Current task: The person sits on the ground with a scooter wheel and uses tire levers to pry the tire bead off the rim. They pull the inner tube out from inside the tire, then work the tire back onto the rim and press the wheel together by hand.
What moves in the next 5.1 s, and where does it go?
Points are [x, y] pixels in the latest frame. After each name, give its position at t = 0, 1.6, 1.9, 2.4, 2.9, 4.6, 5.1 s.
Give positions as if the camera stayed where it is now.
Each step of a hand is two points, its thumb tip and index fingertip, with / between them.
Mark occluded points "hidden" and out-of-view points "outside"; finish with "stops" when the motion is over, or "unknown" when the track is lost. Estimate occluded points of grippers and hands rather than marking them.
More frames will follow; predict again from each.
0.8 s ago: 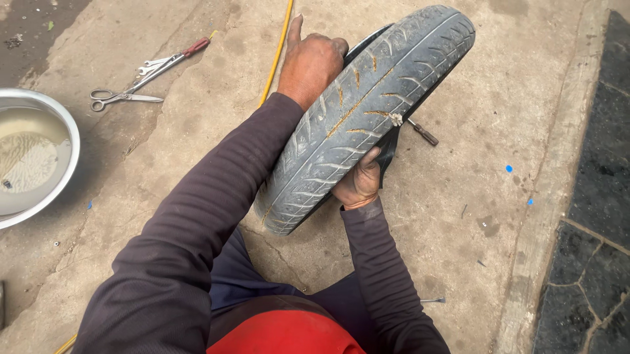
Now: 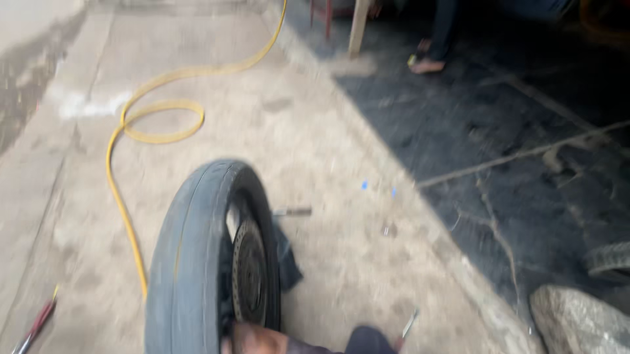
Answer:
scooter wheel with grey tire: [215, 270] [219, 283] [236, 293] [224, 286] [232, 273] [247, 296] [211, 322]
left hand: [186, 310]/[197, 298] [164, 235]/[160, 237] outside [175, 268]/[187, 266] [188, 243]/[183, 254] outside/[189, 347] unknown
right hand: [228, 332]/[212, 335] outside/[224, 346] outside [260, 198]/[230, 197] [266, 286]/[223, 286] [277, 275]/[257, 261] [239, 334]/[197, 329]

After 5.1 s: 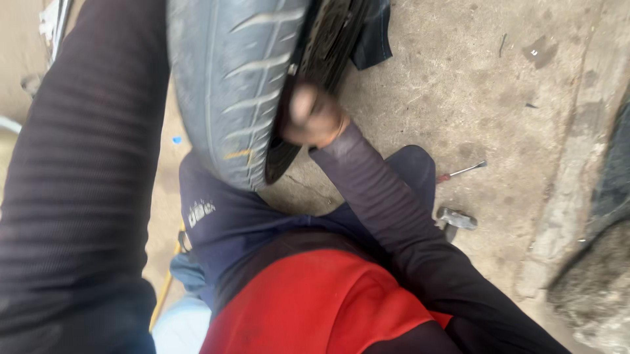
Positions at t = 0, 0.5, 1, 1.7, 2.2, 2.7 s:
scooter wheel with grey tire: [266, 64] [245, 66] [261, 39] outside [247, 3] outside
right hand: [297, 98]/[247, 63] [276, 195]/[256, 172] [302, 106]/[258, 89] [273, 159]/[242, 127] [252, 106]/[227, 93] outside

